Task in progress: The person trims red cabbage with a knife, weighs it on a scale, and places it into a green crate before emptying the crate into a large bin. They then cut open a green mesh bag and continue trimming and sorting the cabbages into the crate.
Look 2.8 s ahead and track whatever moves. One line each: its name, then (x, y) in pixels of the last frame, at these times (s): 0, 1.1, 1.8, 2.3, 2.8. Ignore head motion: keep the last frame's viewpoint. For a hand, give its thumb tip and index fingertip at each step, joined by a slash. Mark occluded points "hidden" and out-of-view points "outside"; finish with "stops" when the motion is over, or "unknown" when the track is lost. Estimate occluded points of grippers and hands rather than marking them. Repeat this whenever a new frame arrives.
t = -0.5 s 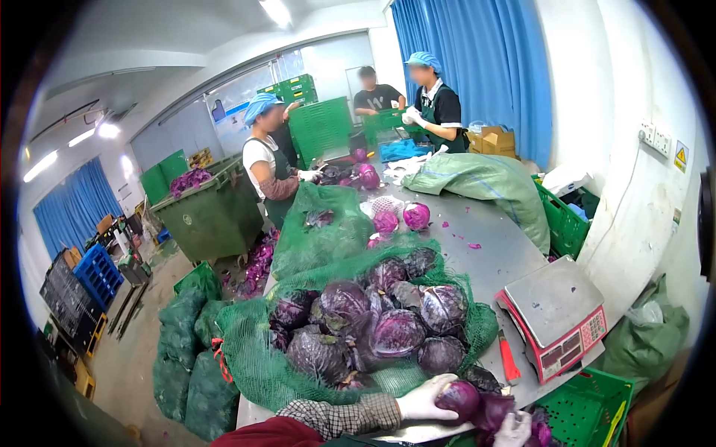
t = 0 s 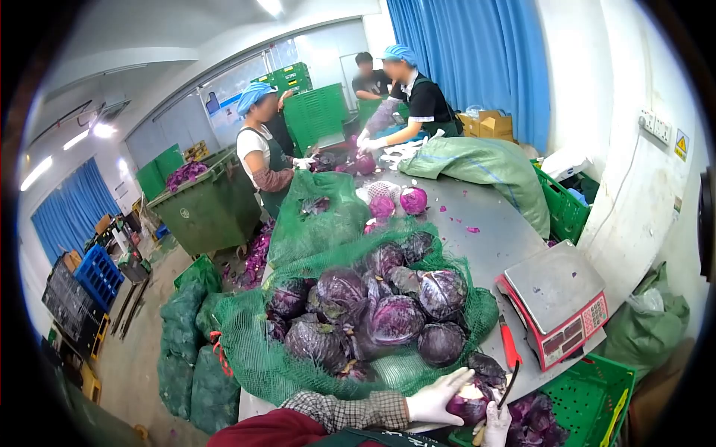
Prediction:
small peeled red cabbage: (469, 403) (474, 407) (483, 406) (460, 402) (443, 396)
trimming knife: (506, 391) (483, 404) (497, 401) (514, 387) (565, 423)
peeled-off cabbage leaf: hidden hidden hidden (491, 404) (507, 416)
left hand: (458, 420)/(473, 370) (466, 429)/(478, 381) (475, 428)/(489, 385) (442, 436)/(461, 380) (436, 414)/(444, 370)
right hand: (492, 404)/(492, 394) (480, 421)/(499, 401) (498, 414)/(502, 396) (483, 429)/(498, 407) (554, 428)/(583, 417)

